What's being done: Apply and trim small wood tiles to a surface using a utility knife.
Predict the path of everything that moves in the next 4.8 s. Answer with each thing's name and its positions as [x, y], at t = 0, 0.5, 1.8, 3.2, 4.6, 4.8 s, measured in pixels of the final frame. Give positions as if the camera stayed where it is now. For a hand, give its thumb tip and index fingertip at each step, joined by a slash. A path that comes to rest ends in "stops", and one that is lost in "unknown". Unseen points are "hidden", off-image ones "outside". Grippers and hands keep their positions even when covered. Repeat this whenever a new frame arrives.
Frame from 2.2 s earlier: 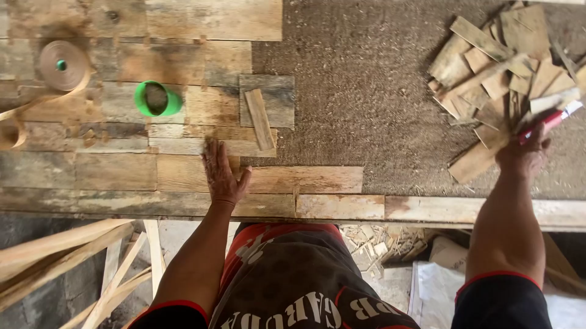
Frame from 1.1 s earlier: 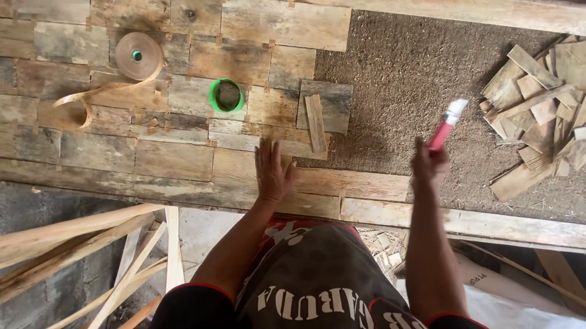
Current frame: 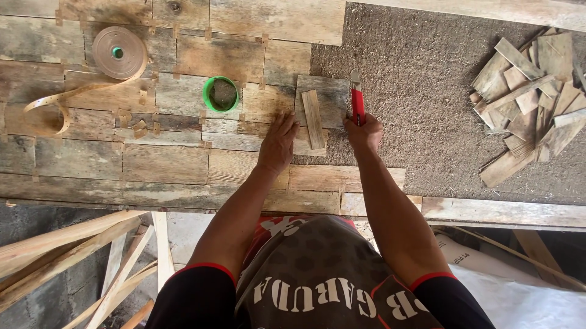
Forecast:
red utility knife: [357, 103] [371, 101] [344, 110] [322, 91] stops
narrow tan wood strip: [312, 120] [312, 120] [336, 111] [404, 109] stops
left hand: [293, 135]/[298, 120] [292, 138]/[297, 121] [289, 139]/[300, 116] [295, 130]/[297, 104] stops
right hand: [344, 118]/[352, 122] [356, 121]/[361, 122] [338, 131]/[354, 127] [340, 92]/[329, 92] stops

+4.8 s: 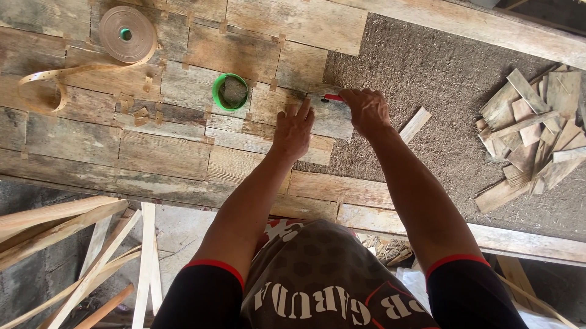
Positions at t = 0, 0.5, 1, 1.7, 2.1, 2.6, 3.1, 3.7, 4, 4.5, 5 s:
red utility knife: [335, 98] [335, 97] [335, 98] [327, 96] [334, 96] [381, 99] [389, 111] [386, 105] [384, 106] [385, 111] [382, 116]
gray weathered wood tile: [330, 113] [330, 113] [331, 113] [329, 114] [330, 115] [357, 110] [370, 116] [371, 109] stops
left hand: [306, 137]/[310, 108] [305, 136]/[309, 107] [306, 136]/[309, 108] [304, 136]/[310, 108] [309, 122]/[300, 101] [341, 103]/[333, 87] [355, 113]/[360, 113] [348, 138]/[370, 123] stops
right hand: [352, 100]/[340, 97] [355, 102]/[341, 96] [354, 102]/[341, 96] [347, 110]/[344, 104] [353, 104]/[345, 100] [392, 110]/[387, 100] [391, 134]/[396, 107] [384, 135]/[393, 103] [387, 135]/[391, 107] [386, 138]/[391, 108] [384, 143]/[389, 116]

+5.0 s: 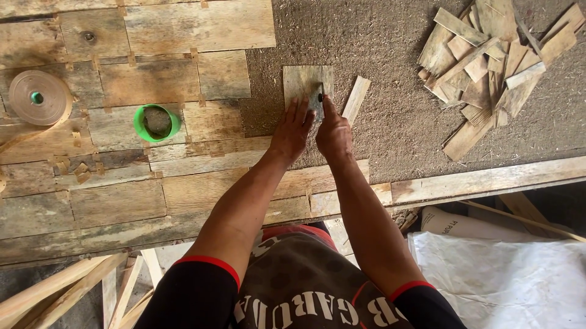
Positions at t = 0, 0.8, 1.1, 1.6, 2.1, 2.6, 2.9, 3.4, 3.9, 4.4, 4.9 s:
red utility knife: [321, 97] [322, 111] [321, 115] [322, 119] [322, 121] [322, 126] [323, 132] [332, 111] [325, 85] stops
right hand: [333, 122]/[328, 94] [332, 135]/[327, 109] [332, 141]/[327, 113] [332, 143]/[327, 118] [333, 146]/[328, 118] [332, 150]/[328, 122] [330, 160]/[327, 130] [340, 127]/[331, 106] [331, 109]/[331, 80] stops

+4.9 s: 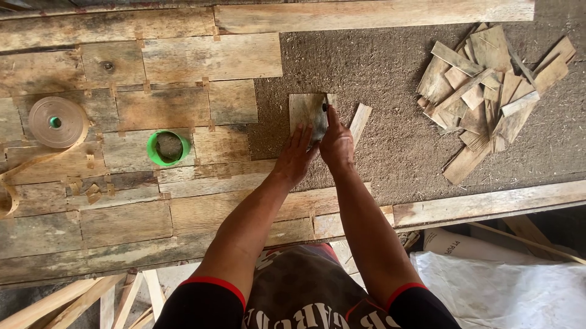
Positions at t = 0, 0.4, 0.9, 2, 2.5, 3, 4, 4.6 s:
red utility knife: [326, 109] [326, 116] [328, 146] [384, 156] stops
gray weathered wood tile: [310, 117] [311, 117] [307, 118] [310, 122] [300, 143] [273, 140] stops
left hand: [297, 153]/[324, 140] [302, 153]/[325, 140] [293, 152]/[322, 140] [295, 98]/[299, 100] [277, 144]/[274, 143] [235, 160]/[242, 147] [236, 161]/[247, 147] [239, 152]/[250, 146]
right hand: [334, 134]/[330, 105] [338, 140]/[331, 114] [338, 161]/[330, 141] [350, 162]/[366, 145] [327, 147]/[327, 140] [299, 136]/[300, 134] stops

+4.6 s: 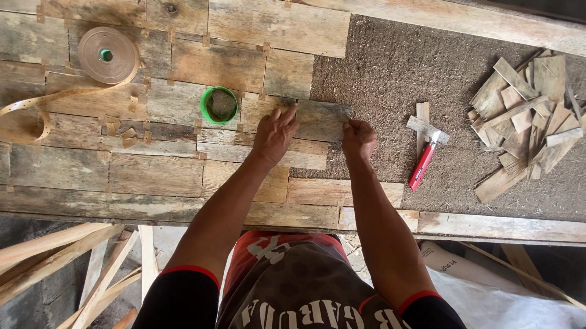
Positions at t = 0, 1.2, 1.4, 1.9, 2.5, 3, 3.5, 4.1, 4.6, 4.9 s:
left hand: [283, 128]/[295, 124] [282, 124]/[299, 112] [287, 123]/[298, 113] [281, 121]/[299, 112] [283, 121]/[300, 113] [285, 120]/[305, 109] stops
right hand: [347, 126]/[349, 124] [346, 125]/[348, 124] [345, 124]/[347, 122] [345, 125]/[347, 124] [337, 127]/[344, 120] [333, 130]/[345, 120] [343, 129]/[345, 120] stops

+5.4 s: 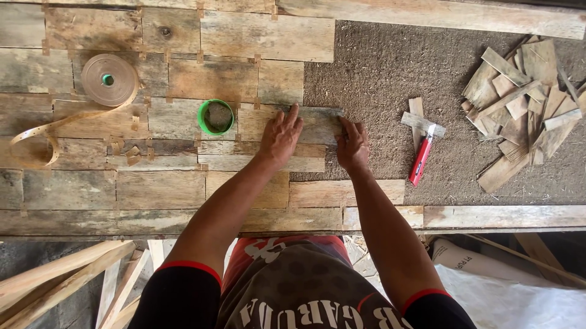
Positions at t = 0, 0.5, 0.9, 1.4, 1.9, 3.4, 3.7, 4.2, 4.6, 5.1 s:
red utility knife: [421, 158] [421, 158] [422, 143] [463, 153] [464, 153] [463, 166] stops
left hand: [282, 132]/[302, 117] [304, 136]/[301, 135] [303, 133]/[301, 135] [308, 136]/[307, 137] [347, 204]/[341, 184] [360, 209]/[357, 189] [360, 209]/[356, 189] [360, 209]/[355, 189] [358, 208]/[353, 188] [358, 205]/[354, 184]
right hand: [339, 134]/[339, 118] [348, 129]/[344, 115] [406, 152]/[431, 143] [451, 160]/[464, 158] [465, 162]/[480, 158] [483, 110]/[475, 108] [441, 128]/[447, 116] [475, 102]/[495, 83] [472, 101]/[492, 81] [460, 61]/[469, 44]

